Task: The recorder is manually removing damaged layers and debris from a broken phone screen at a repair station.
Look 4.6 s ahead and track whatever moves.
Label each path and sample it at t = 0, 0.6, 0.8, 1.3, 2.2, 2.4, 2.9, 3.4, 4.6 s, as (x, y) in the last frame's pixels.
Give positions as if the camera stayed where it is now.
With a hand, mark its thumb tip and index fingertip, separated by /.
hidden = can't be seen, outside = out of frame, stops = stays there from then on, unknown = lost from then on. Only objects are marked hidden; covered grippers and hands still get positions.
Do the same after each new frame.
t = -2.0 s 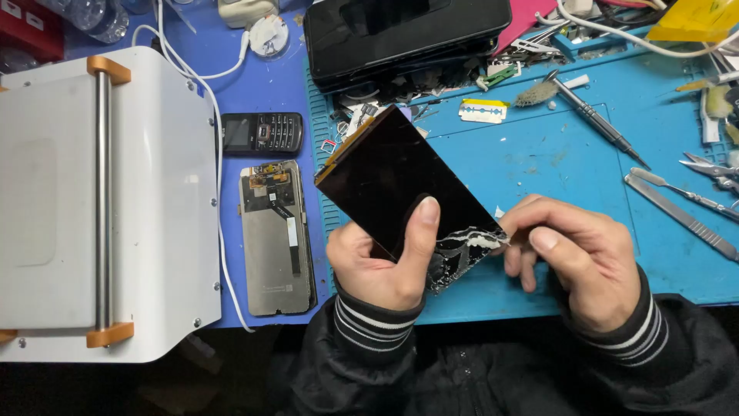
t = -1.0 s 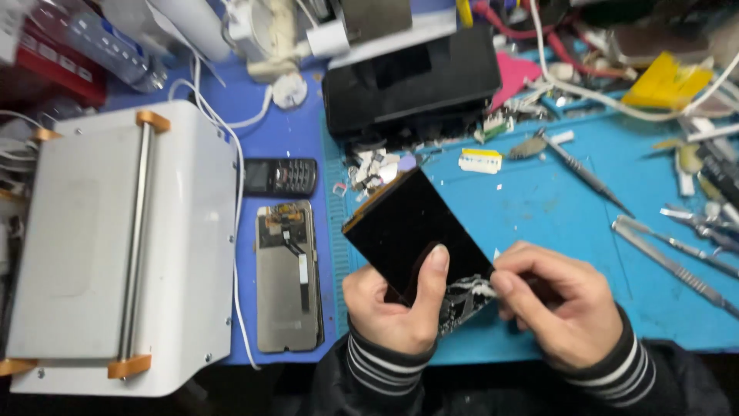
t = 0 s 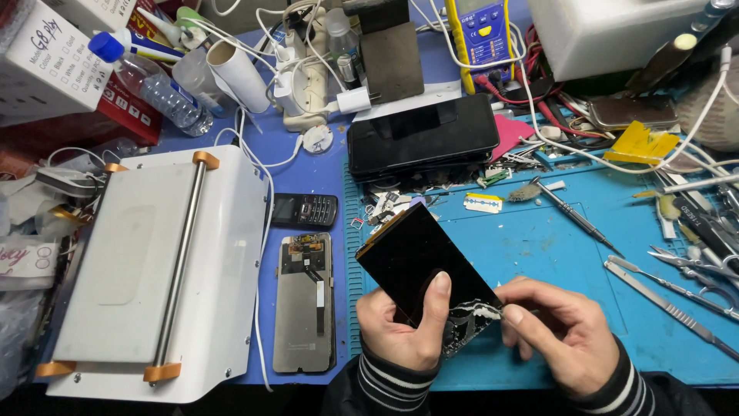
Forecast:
left hand: (440, 280)/(429, 317) (440, 280)/(432, 313) (446, 281)/(434, 318) (434, 278)/(428, 316) (441, 284)/(432, 321) (438, 282)/(430, 318) (436, 285)/(428, 318) (435, 285)/(425, 319) (428, 279)/(410, 328)
right hand: (511, 314)/(490, 301) (505, 310)/(490, 306) (524, 302)/(498, 298) (507, 310)/(492, 303) (504, 311)/(494, 308) (503, 310)/(490, 304) (502, 308)/(494, 311) (502, 308)/(496, 312) (526, 294)/(517, 299)

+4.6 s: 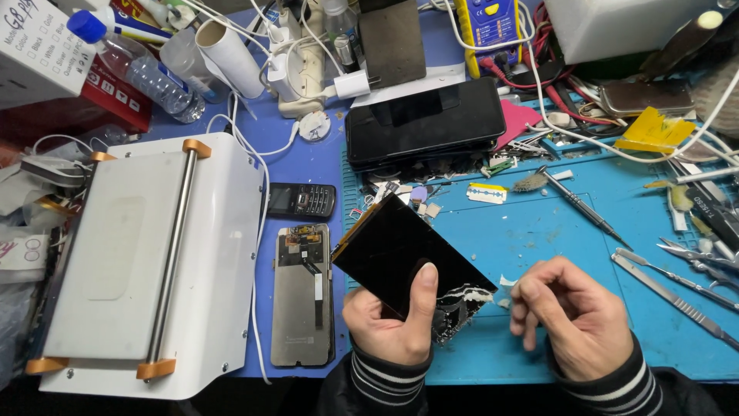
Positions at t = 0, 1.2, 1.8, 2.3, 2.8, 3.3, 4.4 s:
cracked black phone screen panel: (412, 265) (410, 266) (416, 268) (433, 276) (426, 273) (463, 292) (451, 306)
left hand: (427, 271)/(408, 320) (426, 273)/(415, 311) (434, 275)/(424, 307) (455, 285)/(445, 307) (444, 280)/(436, 311) (487, 308)/(463, 287) (489, 295)/(488, 292)
right hand: (527, 285)/(518, 290) (529, 295)/(510, 283) (519, 287)/(508, 271) (505, 301)/(496, 312) (505, 310)/(493, 308) (552, 277)/(540, 271) (522, 296)/(516, 270)

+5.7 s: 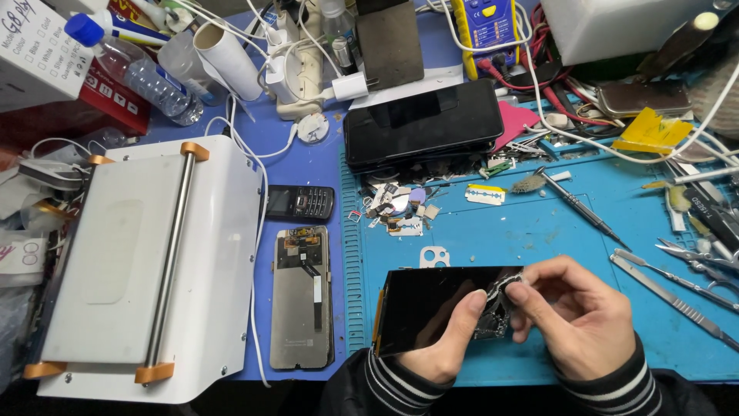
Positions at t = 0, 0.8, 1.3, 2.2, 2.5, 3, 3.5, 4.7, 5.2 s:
cracked black phone screen panel: (448, 307) (435, 299) (392, 293) (391, 297) (421, 299) (455, 320) (441, 321) (436, 311) (434, 312)
left hand: (478, 296)/(493, 289) (461, 286)/(463, 285) (415, 280)/(391, 252) (424, 287)/(389, 254) (453, 289)/(435, 249) (487, 314)/(491, 298) (471, 309)/(474, 291) (469, 300)/(478, 299) (469, 300)/(469, 295)
right hand: (513, 293)/(519, 286) (517, 294)/(507, 266) (543, 278)/(529, 282) (509, 304)/(508, 287) (519, 295)/(512, 286) (516, 301)/(518, 311) (519, 311)/(493, 309) (521, 302)/(484, 307) (520, 293)/(508, 309)

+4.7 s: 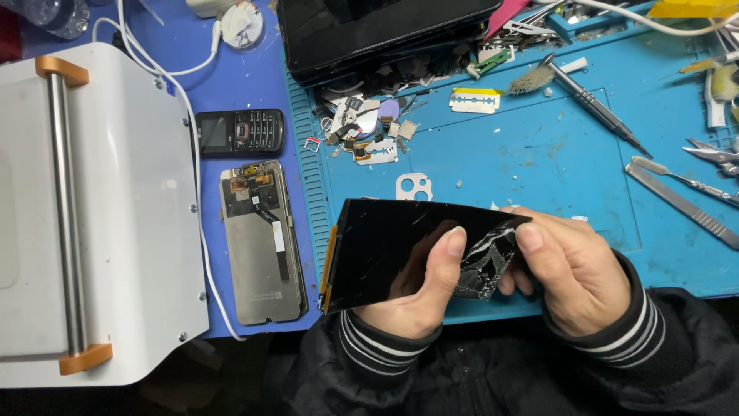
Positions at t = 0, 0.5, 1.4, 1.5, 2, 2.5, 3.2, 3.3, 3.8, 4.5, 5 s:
left hand: (463, 239)/(475, 235) (463, 237)/(462, 230) (452, 231)/(444, 212) (455, 233)/(448, 216) (450, 231)/(433, 204) (463, 236)/(452, 218) (452, 230)/(444, 212) (453, 230)/(450, 221) (458, 234)/(449, 220) (457, 234)/(453, 223) (469, 244)/(466, 226)
right hand: (526, 230)/(479, 237) (523, 218)/(507, 237) (532, 215)/(506, 217) (546, 211)/(514, 217) (542, 207)/(518, 226) (533, 213)/(507, 221) (517, 228)/(502, 221) (519, 232)/(507, 224) (520, 228)/(508, 219) (514, 232)/(503, 228) (521, 219)/(506, 227)

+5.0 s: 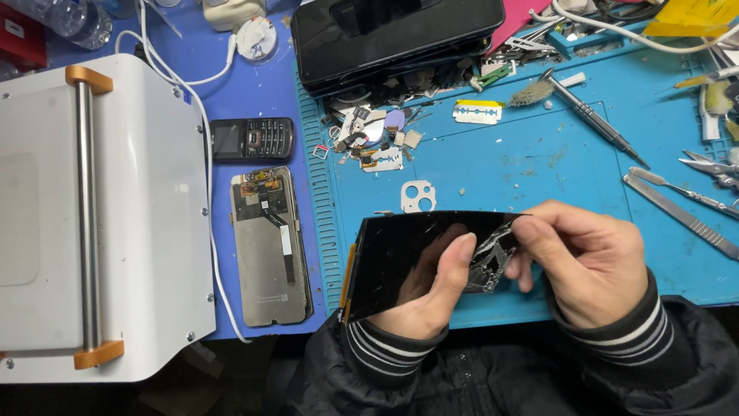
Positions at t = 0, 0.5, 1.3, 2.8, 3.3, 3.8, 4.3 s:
cracked black phone screen panel: (433, 259) (426, 257) (424, 256) (432, 247) (436, 249) (425, 244) (417, 244)
left hand: (470, 250)/(468, 233) (460, 241)/(457, 231) (458, 240)/(454, 229) (462, 239)/(450, 223) (462, 242)/(451, 223) (459, 231)/(453, 212) (450, 227)/(431, 195)
right hand: (521, 227)/(507, 235) (510, 246)/(503, 235) (513, 250)/(503, 231) (516, 224)/(502, 230) (526, 218)/(504, 220) (515, 238)/(504, 225) (504, 257)/(500, 218)

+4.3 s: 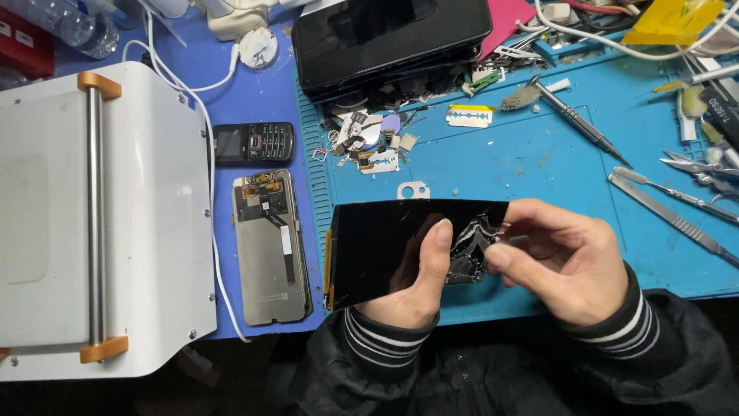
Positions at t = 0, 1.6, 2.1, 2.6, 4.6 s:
cracked black phone screen panel: (413, 248) (460, 237) (472, 245) (458, 227) (460, 232)
left hand: (445, 230)/(427, 200) (484, 237)/(481, 236) (476, 228)/(469, 215) (480, 226)/(469, 212) (489, 230)/(488, 225)

